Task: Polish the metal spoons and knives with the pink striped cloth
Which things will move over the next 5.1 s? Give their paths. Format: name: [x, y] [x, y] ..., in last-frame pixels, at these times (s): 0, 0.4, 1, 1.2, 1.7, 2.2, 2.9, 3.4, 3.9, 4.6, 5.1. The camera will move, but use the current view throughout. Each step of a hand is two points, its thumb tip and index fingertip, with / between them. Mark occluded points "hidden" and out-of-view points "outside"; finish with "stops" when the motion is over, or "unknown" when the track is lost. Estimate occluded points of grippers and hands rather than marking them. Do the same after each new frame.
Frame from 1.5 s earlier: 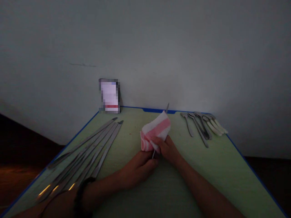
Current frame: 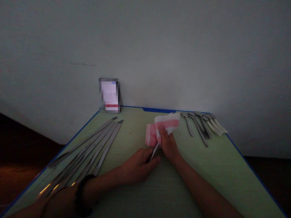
pink and white striped cloth: [161, 127] [169, 125] [171, 123] [167, 120] [167, 119] [163, 127] [171, 127] [177, 127] [165, 126] [173, 126] [168, 127]
metal table knife: [160, 140] [163, 142] [162, 145] [153, 148] [158, 145] [159, 143] [161, 147] [163, 143] stops
left hand: [160, 160]/[158, 167] [158, 164]/[151, 175] [157, 165]/[147, 178] [157, 155]/[146, 179] [159, 157]/[148, 178] [161, 157]/[152, 174] [161, 160]/[154, 174] stops
right hand: [162, 128]/[156, 134] [172, 123]/[163, 126] [184, 118]/[174, 117] [171, 122]/[170, 121] [176, 122]/[174, 121] [171, 123]/[168, 124] [174, 121]/[172, 126] [185, 119]/[179, 121] [169, 121]/[164, 123] [181, 118]/[177, 120] [174, 122]/[172, 121]

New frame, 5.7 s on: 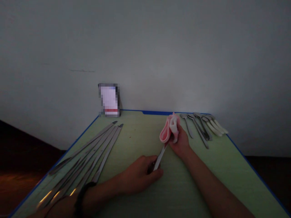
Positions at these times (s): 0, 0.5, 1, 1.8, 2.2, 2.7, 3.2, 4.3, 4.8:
pink and white striped cloth: [170, 129] [173, 127] [172, 127] [158, 132] [173, 125] [169, 127] [166, 129] [157, 133] [155, 132]
metal table knife: [163, 149] [164, 146] [164, 147] [158, 144] [164, 153] [165, 147] [165, 147] [159, 143] [157, 142]
left hand: [162, 171]/[161, 175] [160, 164]/[159, 178] [161, 161]/[153, 182] [158, 163]/[155, 174] [158, 176]/[152, 192] [162, 170]/[155, 184] [163, 173]/[165, 186] [160, 161]/[157, 177] [156, 152]/[157, 159]
right hand: [176, 121]/[172, 120] [181, 119]/[176, 118] [178, 121]/[175, 123] [163, 129]/[160, 132] [178, 121]/[175, 122] [173, 122]/[172, 127] [171, 123]/[169, 129] [161, 131]/[161, 139] [159, 134]/[159, 142]

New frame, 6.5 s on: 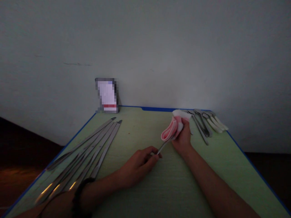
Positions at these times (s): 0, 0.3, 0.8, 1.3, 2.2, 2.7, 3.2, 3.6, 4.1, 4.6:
pink and white striped cloth: [175, 125] [164, 127] [173, 125] [166, 126] [164, 124] [156, 129] [166, 122] [168, 128] [159, 129] [168, 124]
metal table knife: [167, 142] [162, 139] [166, 141] [161, 141] [158, 138] stops
left hand: [159, 156]/[161, 160] [157, 153]/[159, 158] [159, 157]/[160, 166] [157, 153]/[161, 161] [155, 150]/[159, 157] [156, 152]/[159, 158] [154, 149]/[159, 156] [157, 152]/[160, 160] stops
right hand: [182, 118]/[180, 122] [170, 123]/[165, 132] [181, 118]/[172, 119] [174, 123]/[169, 124] [174, 120]/[171, 117] [164, 131]/[163, 127] [173, 124]/[174, 120] [177, 119]/[172, 117] [170, 123]/[166, 120] [180, 121]/[174, 116]

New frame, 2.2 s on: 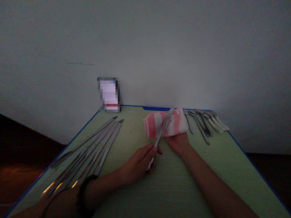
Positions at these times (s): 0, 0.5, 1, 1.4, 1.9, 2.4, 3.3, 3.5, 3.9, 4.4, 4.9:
pink and white striped cloth: [165, 124] [157, 128] [167, 121] [169, 127] [161, 128] [170, 123] [161, 125] [160, 125] stops
right hand: [176, 119]/[173, 116] [166, 130]/[165, 126] [175, 124]/[175, 120] [179, 118]/[173, 116] [171, 122]/[168, 119] [181, 120]/[176, 116] unknown

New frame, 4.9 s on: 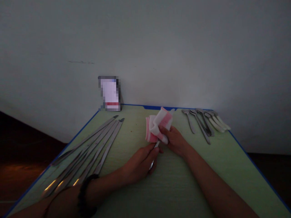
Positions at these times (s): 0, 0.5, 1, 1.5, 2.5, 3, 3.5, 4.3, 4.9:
pink and white striped cloth: [159, 126] [168, 121] [158, 128] [173, 119] [174, 118] [157, 127] [159, 126] [162, 125] [155, 128]
metal table knife: [160, 140] [167, 141] [165, 131] [169, 144] [164, 142] [155, 147] [167, 143] [158, 142] [154, 148]
left hand: [160, 150]/[162, 156] [165, 168]/[169, 159] [159, 147]/[158, 162] [162, 177]/[156, 183] [162, 154]/[159, 166] [158, 148]/[157, 157] [162, 157]/[159, 167] [159, 150]/[158, 159] [157, 144]/[158, 152]
right hand: [161, 127]/[158, 130] [172, 119]/[167, 124] [161, 128]/[158, 139] [181, 116]/[173, 120] [181, 117]/[175, 127] [160, 127]/[159, 141] unknown

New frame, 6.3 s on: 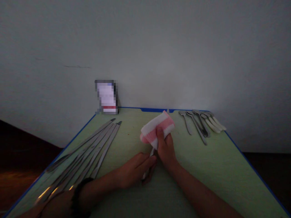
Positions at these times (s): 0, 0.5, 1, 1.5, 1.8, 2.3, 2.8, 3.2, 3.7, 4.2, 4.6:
pink and white striped cloth: [157, 128] [171, 120] [178, 121] [165, 122] [166, 122] [152, 132] [154, 131] [152, 132] [168, 122] [156, 129] [170, 122]
metal table knife: [153, 150] [161, 148] [165, 153] [160, 142] [163, 143] [158, 131] [158, 132] [154, 141] [161, 146] [156, 148] [163, 148]
left hand: [156, 157]/[151, 178] [159, 167]/[150, 183] [158, 199]/[157, 184] [161, 164]/[153, 171] [160, 164]/[158, 174] [155, 150]/[153, 171] [159, 159]/[151, 170] [153, 150]/[154, 164] [160, 166]/[155, 178] [158, 161]/[154, 176] [161, 172]/[153, 184]
right hand: [160, 129]/[156, 133] [177, 118]/[173, 124] [181, 120]/[177, 119] [169, 121]/[168, 130] [169, 121]/[168, 131] [153, 133]/[153, 144] [157, 130]/[157, 141] [156, 132]/[154, 143] [173, 121]/[170, 131] [160, 128]/[158, 142] [175, 119]/[172, 129]

